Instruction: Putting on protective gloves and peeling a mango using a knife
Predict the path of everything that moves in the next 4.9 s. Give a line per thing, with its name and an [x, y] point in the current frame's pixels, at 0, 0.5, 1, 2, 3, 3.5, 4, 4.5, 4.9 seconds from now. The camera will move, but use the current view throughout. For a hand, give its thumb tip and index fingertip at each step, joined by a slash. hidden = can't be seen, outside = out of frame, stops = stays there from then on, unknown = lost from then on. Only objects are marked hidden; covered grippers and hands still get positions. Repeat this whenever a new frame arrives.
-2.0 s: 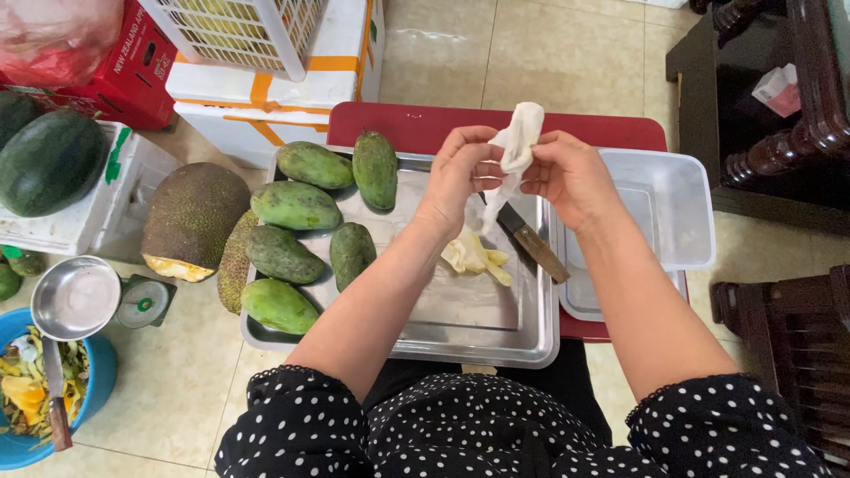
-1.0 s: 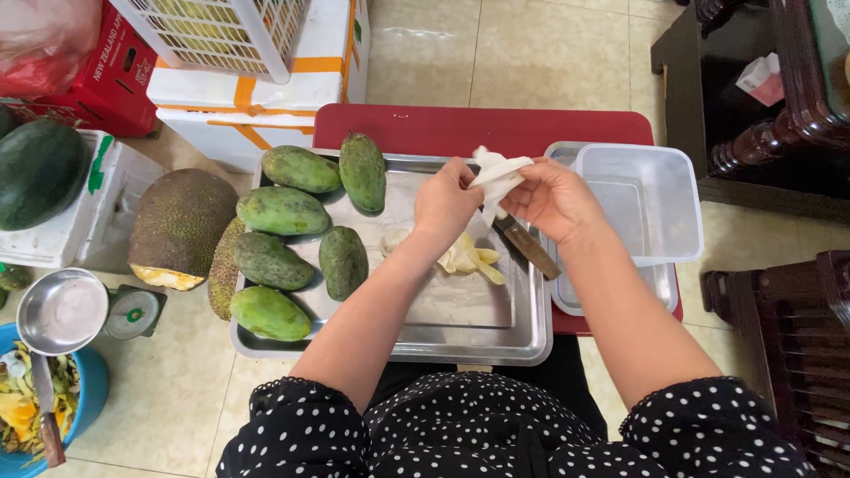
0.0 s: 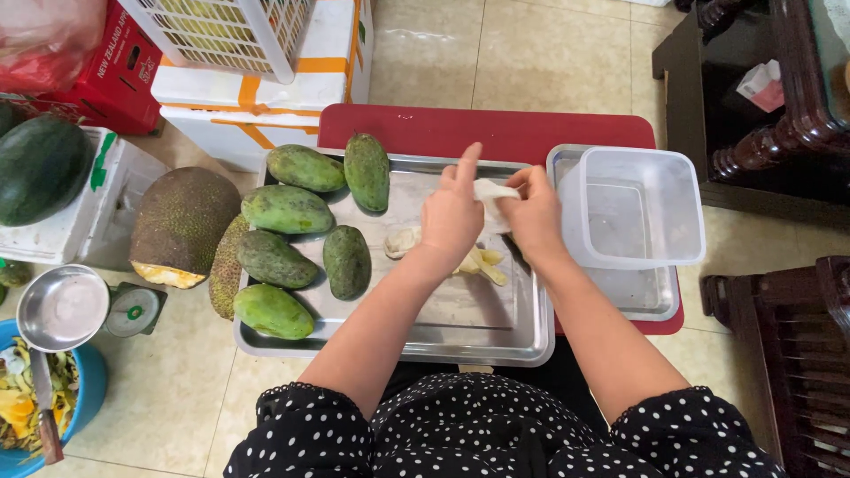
white latex glove: [491, 194] [495, 200] [472, 219] [465, 247] [471, 230] [476, 230] [489, 237] [484, 212] [486, 211]
left hand: [471, 205]/[477, 147] [481, 220]/[482, 225] [475, 233]/[475, 229] [440, 260]/[442, 254] [483, 262]/[478, 273] [502, 243]/[508, 216] [508, 250]/[512, 224] [470, 186]/[517, 184] [472, 187]/[494, 178]
right hand: [498, 199]/[508, 186] [509, 203]/[516, 192] [480, 248]/[497, 249] [456, 272]/[474, 284] [483, 261]/[493, 250] [501, 263]/[508, 264] [499, 267]/[508, 271] [489, 262]/[497, 249] [493, 258]/[498, 254]

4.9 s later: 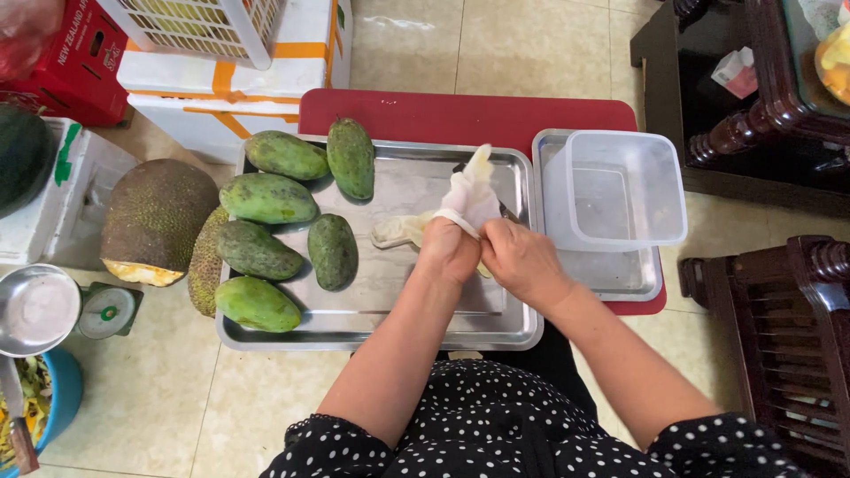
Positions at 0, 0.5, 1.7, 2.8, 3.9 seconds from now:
white latex glove: [470, 197] [470, 161] [430, 164] [458, 167] [414, 149]
left hand: [455, 173]/[477, 163] [476, 123]/[504, 103] [367, 111]/[411, 72] [509, 112]/[497, 90] [367, 65]/[402, 17]
right hand: [478, 243]/[483, 240] [468, 228]/[476, 226] [462, 263]/[478, 270] [424, 266]/[427, 272] [453, 274]/[450, 261]

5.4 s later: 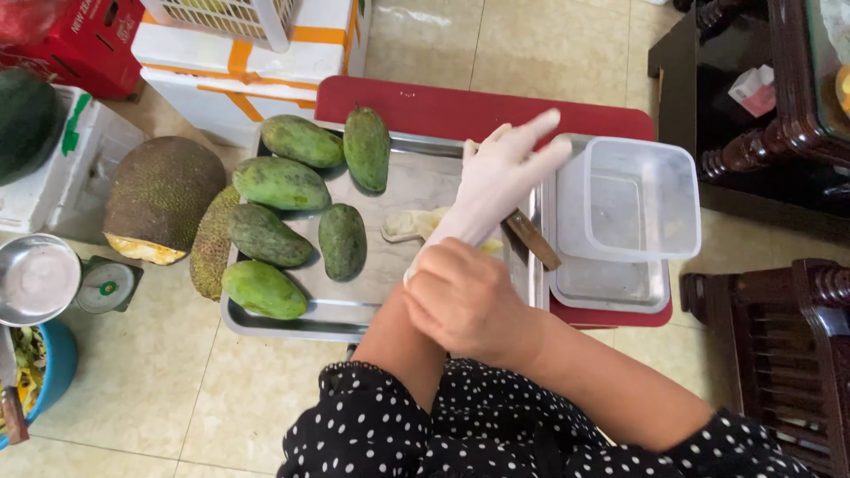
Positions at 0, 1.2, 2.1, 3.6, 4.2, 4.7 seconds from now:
white latex glove: [489, 183] [353, 220] [388, 289] [426, 259] [415, 261] [455, 252]
yellow-stained latex glove: [418, 226] [433, 228] [505, 262] [475, 259] [516, 227] [538, 218]
left hand: [567, 148]/[555, 119] [387, 143]/[381, 125] [454, 259]/[459, 255] [469, 237]/[466, 235] [499, 219]/[495, 217] [510, 206]/[515, 146]
right hand: [404, 289]/[422, 297] [453, 268]/[462, 239] [549, 220]/[553, 208] [589, 468]/[589, 459] [537, 207]/[555, 150] [573, 204]/[603, 148]

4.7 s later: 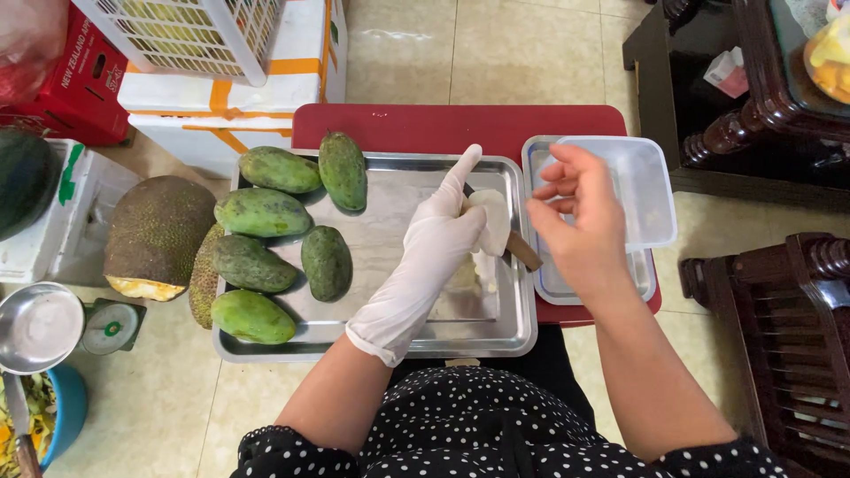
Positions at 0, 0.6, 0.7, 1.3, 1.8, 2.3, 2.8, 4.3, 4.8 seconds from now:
white latex glove: [425, 266] [438, 284] [453, 291] [489, 316] [465, 311] [478, 301] [477, 314] [476, 292] [464, 312]
yellow-stained latex glove: [486, 228] [484, 268] [490, 241] [503, 230] [517, 244] [502, 250] [492, 230] [507, 227] [536, 214]
left hand: [472, 216]/[472, 157] [484, 230]/[458, 166] [497, 237]/[478, 174] [544, 289]/[568, 238] [520, 264]/[513, 260] [537, 262]/[537, 261] [539, 275]/[535, 263] [528, 258]/[520, 256] [536, 261]/[520, 256]
right hand: [530, 209]/[551, 153] [503, 252]/[497, 255] [511, 262]/[501, 264] [508, 246]/[491, 246] [541, 252]/[544, 262] [529, 260]/[531, 263] [465, 200]/[439, 210] [523, 161]/[474, 171] [570, 146]/[499, 116]

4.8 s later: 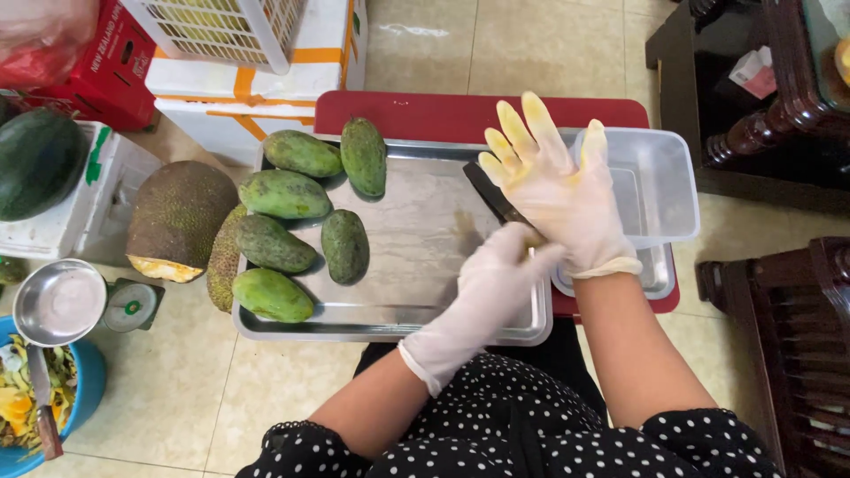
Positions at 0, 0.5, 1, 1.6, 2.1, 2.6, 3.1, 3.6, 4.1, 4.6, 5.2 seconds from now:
white latex glove: [485, 295] [440, 263] [484, 296] [493, 311] [516, 298] [515, 291] [544, 296] [512, 304] [524, 311] [531, 335] [519, 323]
yellow-stained latex glove: [564, 197] [558, 212] [565, 207] [561, 213] [563, 200] [580, 202] [565, 187] [600, 168] [608, 165] [617, 182] [623, 177]
left hand: [561, 245]/[544, 242] [468, 183]/[468, 189] [543, 246]/[537, 253] [566, 281]/[556, 292] [594, 262]/[583, 267] [598, 261]/[585, 250] [629, 278]/[621, 263] [603, 279]/[599, 243] [605, 286]/[614, 247] [619, 304]/[618, 302] [591, 300]/[579, 298]
right hand: [603, 128]/[531, 97] [591, 137]/[508, 111] [638, 142]/[546, 100] [620, 140]/[494, 137] [557, 142]/[512, 133] [533, 149]/[530, 138] [510, 168]/[523, 159] [598, 82]/[547, 69] [622, 85]/[591, 60] [639, 91]/[621, 68] [662, 92]/[646, 58]

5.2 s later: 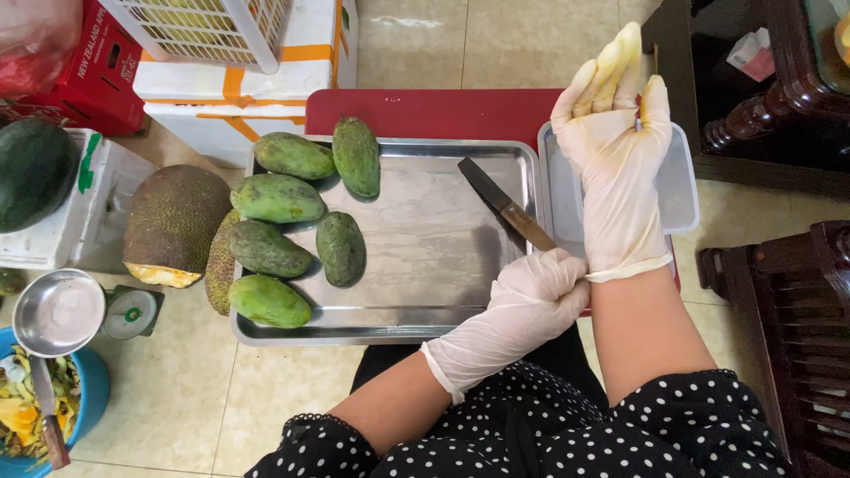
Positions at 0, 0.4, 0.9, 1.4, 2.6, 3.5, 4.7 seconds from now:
white latex glove: [515, 316] [513, 324] [521, 316] [515, 321] [491, 300] [489, 314] [489, 289]
yellow-stained latex glove: [616, 166] [614, 163] [577, 178] [557, 194] [547, 202] [562, 229] [564, 249]
left hand: [587, 291]/[575, 290] [585, 321]/[576, 310] [610, 284]/[599, 268] [606, 300]/[605, 291] [574, 274]/[537, 236] [570, 272]/[550, 271] [545, 254]/[532, 251]
right hand: [653, 78]/[637, 43] [653, 54]/[596, 31] [536, 109]/[511, 107] [483, 152]/[485, 138] [587, 133]/[512, 106] [484, 194]/[493, 131] [506, 222]/[484, 190]

